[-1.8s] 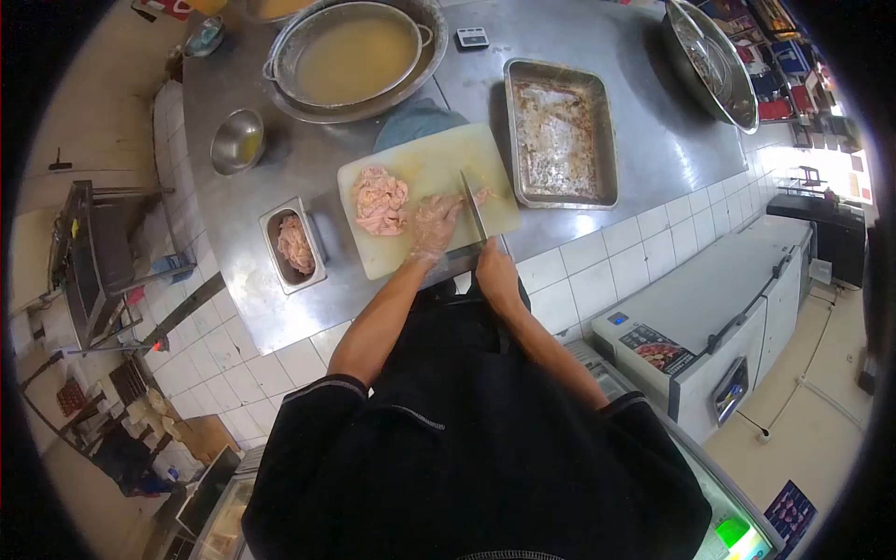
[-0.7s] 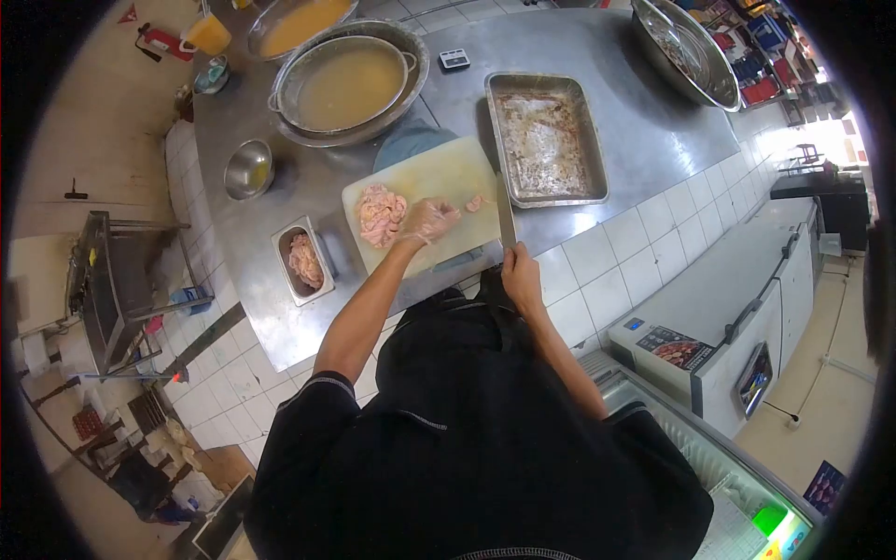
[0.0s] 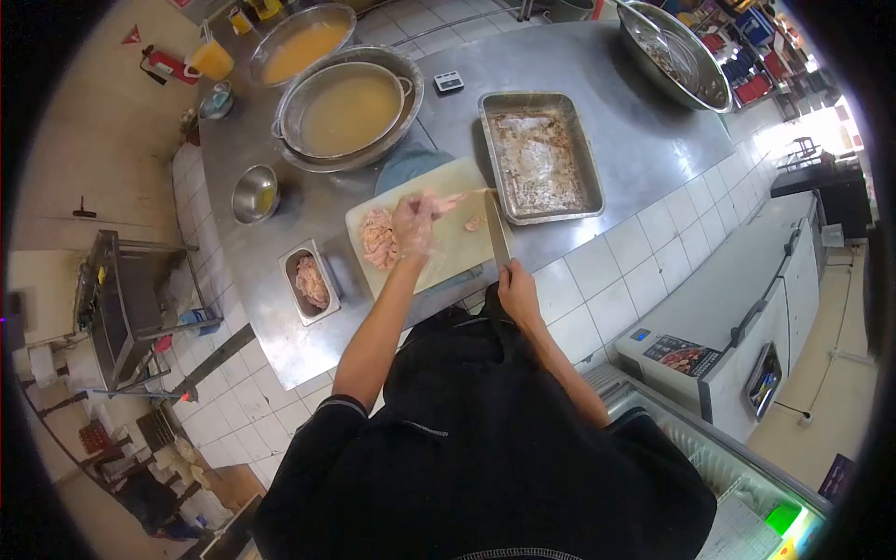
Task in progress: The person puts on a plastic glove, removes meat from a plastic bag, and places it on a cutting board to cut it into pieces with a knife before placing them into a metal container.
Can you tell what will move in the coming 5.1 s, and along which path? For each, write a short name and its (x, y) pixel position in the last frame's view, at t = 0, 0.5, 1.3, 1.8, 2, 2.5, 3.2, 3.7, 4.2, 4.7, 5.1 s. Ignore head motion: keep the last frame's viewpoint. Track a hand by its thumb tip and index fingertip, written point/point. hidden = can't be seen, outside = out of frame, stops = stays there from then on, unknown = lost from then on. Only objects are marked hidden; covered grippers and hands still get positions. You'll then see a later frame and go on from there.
kitchen knife: (500, 244) (461, 234) (459, 244) (479, 230) (478, 235) (482, 237) stops
strip of raw chicken: (441, 204) (425, 236) (427, 234) (422, 234) (424, 232) (423, 232) (420, 230) (418, 231) (416, 234) (431, 240) (433, 247)
left hand: (431, 195)/(427, 196) (418, 240)/(414, 236) (428, 230)/(432, 228) (418, 231)/(411, 231) (427, 230)/(417, 233) (422, 224)/(416, 232) (427, 226)/(419, 245) (416, 230)/(411, 233) (411, 228)/(418, 231) (435, 230)/(440, 236) (426, 229)/(439, 246)
right hand: (504, 267)/(509, 271) (472, 257)/(477, 256) (477, 273)/(479, 268) (486, 250)/(492, 245) (486, 257)/(492, 251) (489, 258)/(496, 259) stops

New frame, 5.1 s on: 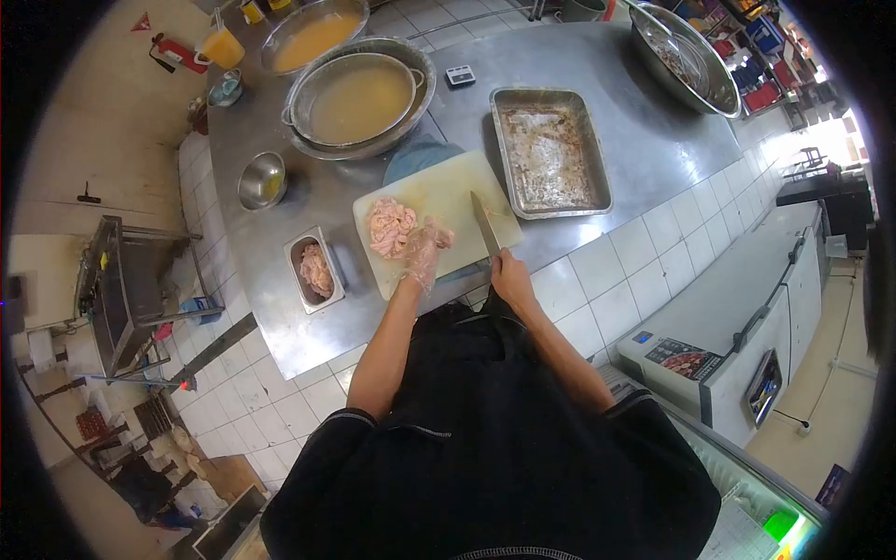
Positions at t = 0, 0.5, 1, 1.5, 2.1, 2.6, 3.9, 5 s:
kitchen knife: (489, 235) (489, 237) (511, 234) (481, 245) (482, 246) (481, 245) (496, 227) (479, 232)
strip of raw chicken: (441, 238) (438, 237) (463, 231) (453, 231) (456, 231) (454, 225) (452, 209) (445, 222)
left hand: (434, 219)/(447, 237) (431, 214)/(443, 237) (462, 212)/(468, 239) (443, 222)/(434, 237) (450, 228)/(442, 218) (450, 217)/(447, 220) (454, 195)/(463, 204) (433, 227)/(426, 220)

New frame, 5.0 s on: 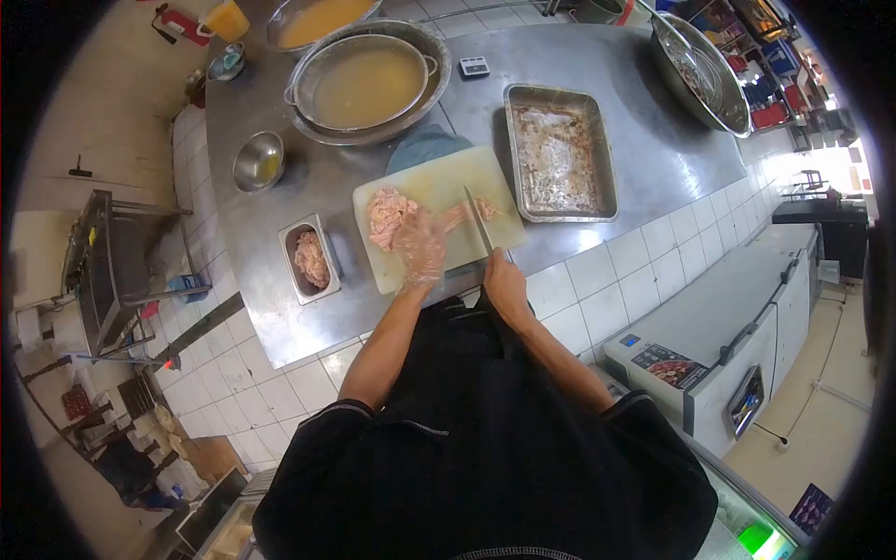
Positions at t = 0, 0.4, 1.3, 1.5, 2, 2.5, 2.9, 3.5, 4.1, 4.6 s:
kitchen knife: (483, 231) (480, 225) (473, 231) (479, 245) (458, 197) (468, 207) (463, 195) (474, 220) (439, 197) (463, 234)
strip of raw chicken: (449, 218) (457, 215) (452, 217) (452, 216) (451, 215) (449, 217) (448, 218) (448, 215) (432, 226) (433, 225)
left hand: (437, 223)/(430, 215) (451, 225)/(453, 216) (452, 221)/(452, 215) (450, 221)/(455, 214) (452, 222)/(451, 216) (439, 232)/(438, 223) (454, 221)/(453, 213) (446, 224)/(451, 214) (439, 230)/(439, 224) (441, 226)/(440, 224)
right hand: (492, 261)/(496, 261) (484, 253)/(490, 253) (482, 264)/(486, 261) (488, 278)/(492, 272) (468, 218)/(470, 203) (473, 237)/(479, 229) (468, 230)/(477, 209) (480, 250)/(485, 245) (453, 223)/(454, 209) (478, 269)/(480, 259)

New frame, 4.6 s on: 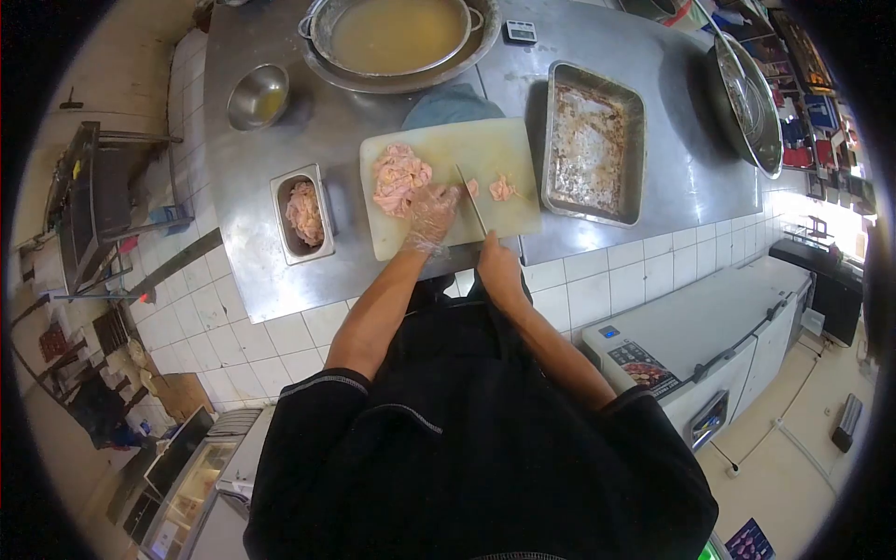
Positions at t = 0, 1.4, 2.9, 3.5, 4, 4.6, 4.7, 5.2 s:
kitchen knife: (476, 210) (446, 172) (460, 187) (494, 198) (490, 208) (494, 199) (505, 187) (547, 223)
strip of raw chicken: (447, 196) (440, 203) (449, 205) (469, 208) (466, 203) hidden hidden hidden
left hand: (455, 198)/(454, 196) (443, 213)/(448, 203) (451, 210)/(454, 202) (480, 214)/(480, 209) (474, 208)/(477, 202) (458, 190)/(462, 185) (443, 192)/(443, 183) (473, 197)/(470, 184)
right hand: (486, 251)/(490, 239) (462, 208)/(463, 198) (478, 223)/(482, 215) (498, 231)/(503, 230) (498, 247)/(502, 244) (499, 232)/(503, 229) (507, 223)/(512, 222) (543, 253)/(544, 259)

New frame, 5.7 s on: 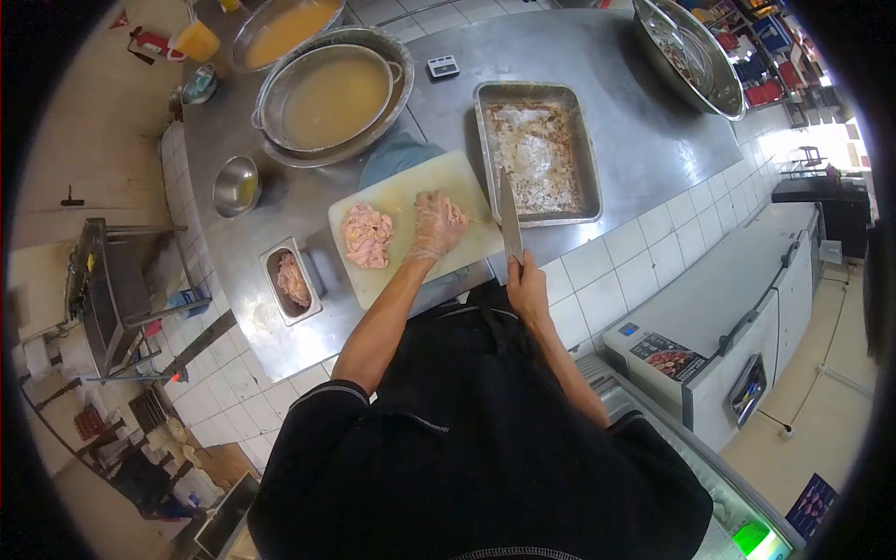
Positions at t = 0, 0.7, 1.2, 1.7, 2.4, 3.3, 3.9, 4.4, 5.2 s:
kitchen knife: (511, 227) (524, 237) (522, 235) (475, 239) (490, 243) (500, 251) stops
handful of small cut chicken pieces: (455, 214) (458, 218) (395, 246) (282, 274) hidden hidden hidden hidden hidden
long piece of raw chicken: hidden hidden hidden hidden hidden (350, 229) (358, 228) (365, 218) (422, 222)
left hand: (466, 213)/(452, 202) (470, 224)/(465, 213) (399, 236)/(406, 234) (277, 275)/(272, 263) (364, 234)/(348, 225) (364, 222)/(359, 213) (380, 232)/(372, 226) (376, 211)/(377, 215) (396, 226)/(391, 228)
right hand: (512, 258)/(516, 264) (522, 264)/(530, 256) (519, 262)/(528, 252) (478, 269)/(487, 258) (491, 276)/(501, 266) (501, 282)/(509, 273) (507, 286)/(515, 277) (505, 286)/(514, 278) (505, 281)/(511, 270)

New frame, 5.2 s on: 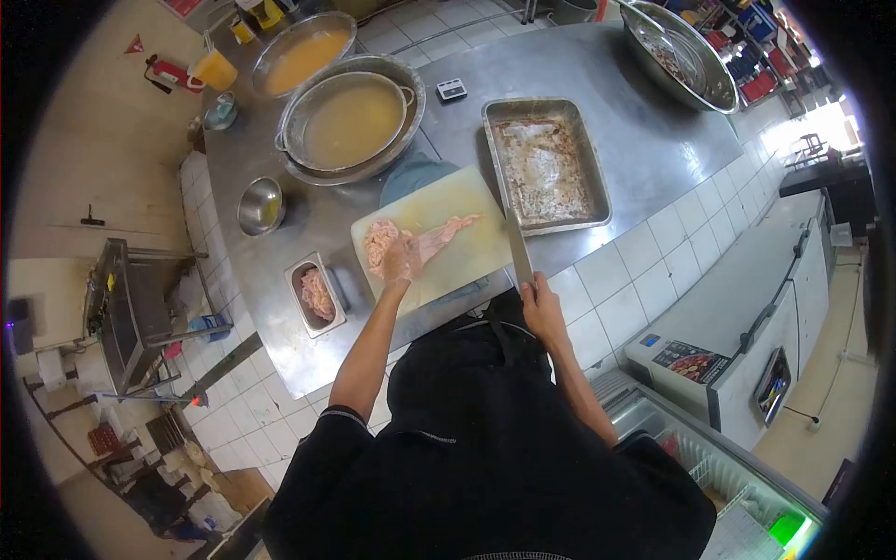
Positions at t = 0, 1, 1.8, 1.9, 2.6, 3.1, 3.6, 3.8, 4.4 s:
kitchen knife: (521, 259) (456, 209) (477, 223) (472, 217) (464, 215) (479, 229) (484, 230) (486, 234) (501, 238)
left hand: (417, 240)/(411, 242) (449, 232)/(452, 227) (459, 234)/(458, 227) (459, 235)/(459, 228) (453, 234)/(456, 227) (460, 243)/(459, 229) (460, 231)/(439, 242) (455, 230)/(450, 239) (440, 199)/(444, 207)
right hand: (523, 285)/(529, 275) (466, 237)/(469, 231) (486, 253)/(490, 246) (480, 247)/(484, 237) (478, 249)/(480, 243) (486, 256)/(491, 256) (491, 258)/(497, 261) (493, 260)/(498, 263) (504, 262)/(510, 268)

